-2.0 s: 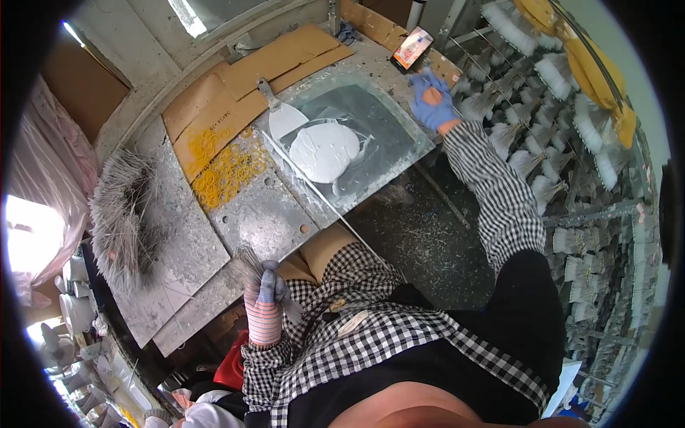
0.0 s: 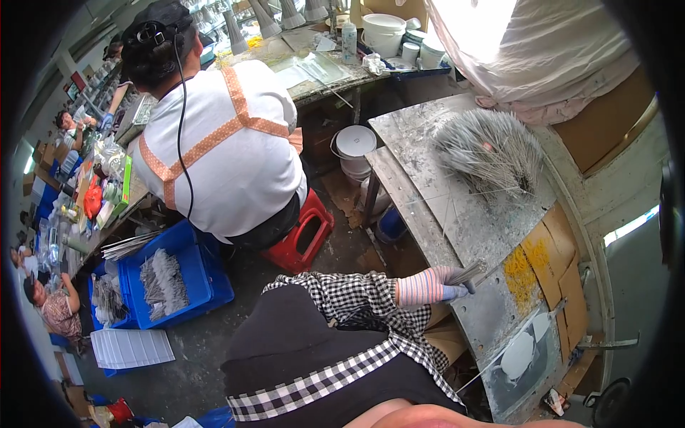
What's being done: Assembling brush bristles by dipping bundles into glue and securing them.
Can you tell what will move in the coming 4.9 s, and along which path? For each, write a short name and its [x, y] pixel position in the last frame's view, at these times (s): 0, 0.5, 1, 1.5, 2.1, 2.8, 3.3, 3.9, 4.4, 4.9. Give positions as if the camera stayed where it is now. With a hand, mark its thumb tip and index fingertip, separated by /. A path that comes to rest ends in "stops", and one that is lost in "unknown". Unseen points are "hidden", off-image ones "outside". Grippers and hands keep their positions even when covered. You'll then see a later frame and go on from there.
small bundle of gray bristles: [455, 278] [512, 255] [443, 147] [478, 162] [545, 47] [530, 194] [495, 286] [494, 292] [491, 295] [488, 301]
glue-coated spreading rod: [495, 358] [495, 358] [495, 358] [495, 358] [495, 358] [486, 343] [489, 360] [489, 381] [485, 379] [480, 361]
long thin metal wire: hidden hidden [573, 242] [588, 247] [595, 120] [614, 202] stops
left hand: [469, 292]/[476, 290] [521, 249]/[553, 249] [452, 158]/[465, 154] [487, 165]/[497, 159] [545, 62]/[542, 61] [551, 193]/[549, 190] [507, 290]/[508, 286] [505, 298]/[505, 294] [503, 300]/[503, 296] [499, 306]/[499, 302]
right hand: [602, 396]/[607, 389] [594, 384]/[600, 372] [619, 312]/[622, 304] [628, 312]/[630, 308] [588, 342]/[595, 334] [444, 387]/[435, 381] [447, 406]/[443, 400] [440, 423]/[435, 418] [437, 420]/[434, 415] [430, 417]/[428, 411]

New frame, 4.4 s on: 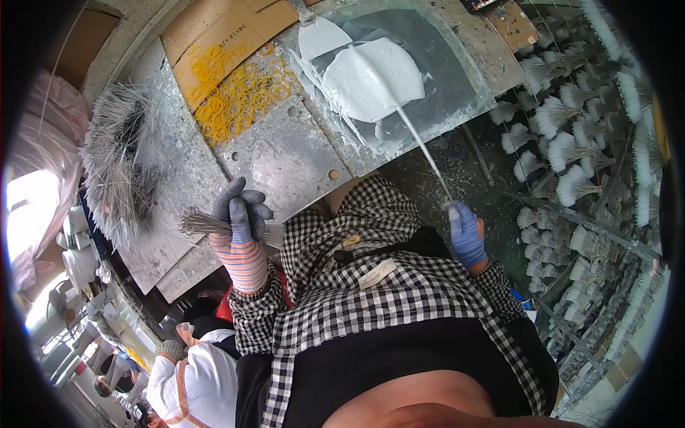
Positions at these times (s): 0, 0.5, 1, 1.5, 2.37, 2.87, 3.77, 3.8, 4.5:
small bundle of gray bristles: [227, 228] [236, 232] [248, 236] [264, 240] [286, 245] [300, 248] [288, 273] [281, 276] [216, 237]
glue-coated spreading rod: [407, 121] [378, 133] [446, 114] [447, 124] [455, 138] [500, 135] [299, 122] stops
left hand: [234, 200]/[237, 181] [243, 204]/[246, 186] [256, 208]/[258, 189] [274, 210]/[275, 190] [299, 216]/[297, 196] [314, 220]/[311, 199] [306, 260]/[291, 240] [294, 265]/[280, 246] [226, 222]/[211, 221]
right hand: [454, 208]/[447, 204] [445, 217]/[438, 213] [480, 199]/[473, 195] [478, 207]/[471, 203] [485, 210]/[478, 206] [506, 200]/[501, 197] [532, 178]/[533, 167] [535, 175]/[537, 163] [251, 213]/[254, 202]

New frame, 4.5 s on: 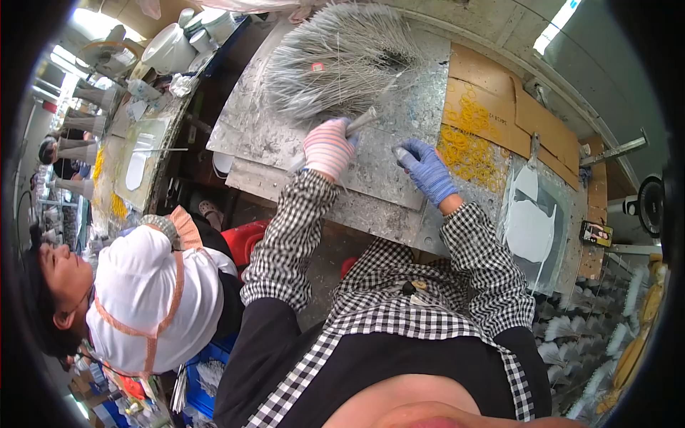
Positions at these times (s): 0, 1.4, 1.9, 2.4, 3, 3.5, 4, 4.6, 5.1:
small bundle of gray bristles: [337, 136] [319, 111] [270, 70] [249, 96] [245, 111] [245, 72] [193, 89] [274, 26] hidden
left hand: [360, 136]/[346, 125] [330, 111]/[346, 94] [295, 66]/[276, 57] [256, 95]/[257, 85] [255, 111]/[260, 97] [252, 51]/[253, 57] [192, 68]/[182, 73] [299, 29]/[300, 22] [309, 55]/[307, 14]
right hand: [395, 149]/[395, 148] [345, 109]/[339, 111] [336, 109]/[336, 116] [347, 128]/[346, 132] [294, 64]/[300, 65] [305, 84]/[307, 83] [311, 72]/[307, 79] [350, 38]/[344, 50] [367, 27]/[364, 37]

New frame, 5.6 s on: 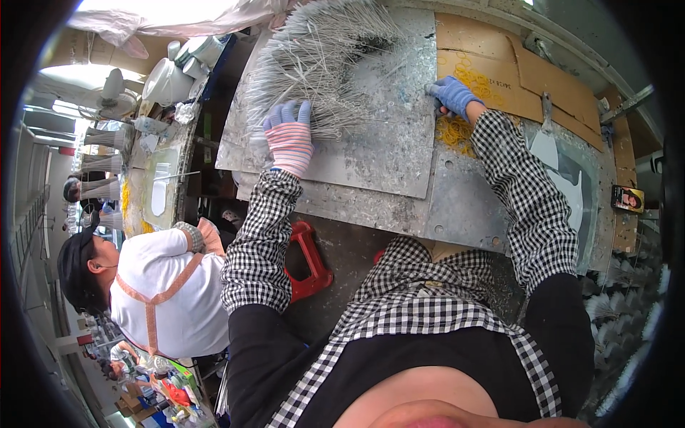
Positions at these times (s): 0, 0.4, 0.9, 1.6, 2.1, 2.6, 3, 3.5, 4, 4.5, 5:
thick bundle of gray bristles: hidden hidden [317, 170] [321, 170] [320, 172] [329, 194] [326, 186] [334, 184] [338, 197] [324, 220] [376, 189]
left hand: [304, 130]/[306, 101] [302, 134]/[301, 115] [316, 174]/[316, 150] [318, 172]/[322, 151] [322, 174]/[324, 154] [330, 198]/[332, 174] [333, 190]/[329, 161] [335, 194]/[339, 163] [338, 195]/[343, 177] [324, 222]/[326, 202] [393, 219]/[403, 188]
right hand: [428, 86]/[431, 90] [301, 105]/[300, 97] [325, 86]/[317, 84] [383, 104]/[378, 105] [304, 144]/[300, 144] [324, 124]/[316, 124] [339, 146]/[331, 145] [337, 140]/[331, 139] [334, 134]/[334, 129] [346, 130]/[342, 127] [365, 176]/[361, 102]

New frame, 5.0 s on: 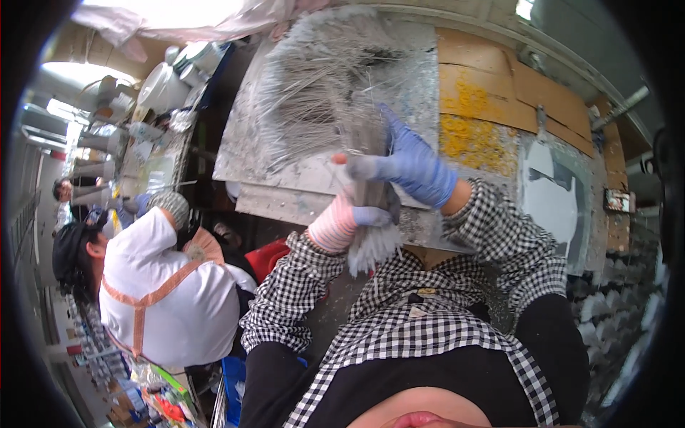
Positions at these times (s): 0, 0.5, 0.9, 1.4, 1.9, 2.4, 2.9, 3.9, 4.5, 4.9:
thick bundle of gray bristles: [369, 187] [482, 170] [467, 174] [452, 178] [439, 181] [441, 210] [440, 246] [452, 248] [451, 253] [450, 243]
left hand: [386, 219]/[396, 188] [484, 184]/[484, 147] [469, 177]/[481, 154] [458, 185]/[467, 157] [472, 207]/[469, 187] [470, 230]/[466, 205] [449, 237]/[459, 215] [447, 289]/[445, 275] [435, 289]/[436, 293] [413, 286]/[405, 290]
right hand: [359, 170]/[354, 98] [469, 188]/[482, 100] [476, 198]/[464, 142] [415, 242]/[418, 193] [435, 222]/[449, 182] [437, 231]/[465, 187] [448, 236]/[465, 199] [442, 288]/[436, 282] [460, 299]/[460, 278] [478, 294]/[476, 280]

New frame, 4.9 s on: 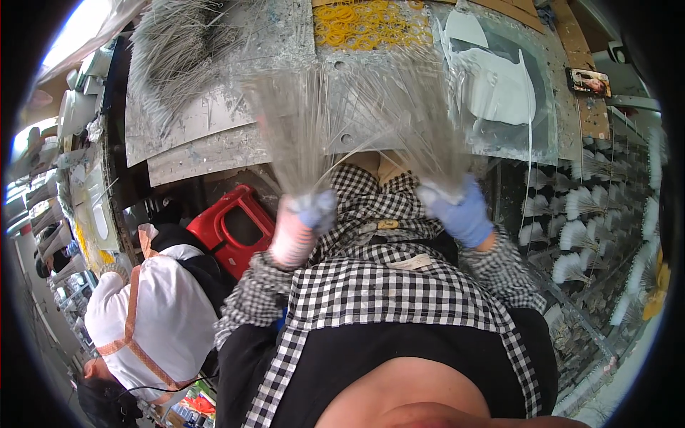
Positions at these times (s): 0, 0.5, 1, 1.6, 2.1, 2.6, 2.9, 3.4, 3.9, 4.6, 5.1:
thick bundle of gray bristles: [364, 139] [370, 146] [378, 148] [377, 160] [371, 165] [398, 144] [395, 84] hidden hidden [348, 113] [329, 192]
left hand: [330, 201]/[327, 208] [294, 184]/[293, 190] [401, 222]/[400, 195] [397, 195]/[396, 179] [376, 195]/[383, 155] [444, 173]/[440, 67] [417, 99]/[418, 75] [392, 93]/[391, 69] [382, 88]/[382, 69] [395, 117]/[392, 101] [336, 166]/[313, 143]
right hand: [419, 194]/[416, 178] [438, 166]/[438, 156] [369, 207]/[368, 189] [378, 218]/[367, 207] [380, 225]/[381, 219] [396, 174]/[374, 126] [450, 47]/[434, 5] [281, 165]/[228, 104] [278, 157]/[248, 96] [351, 137]/[370, 78] [369, 198]/[369, 167]

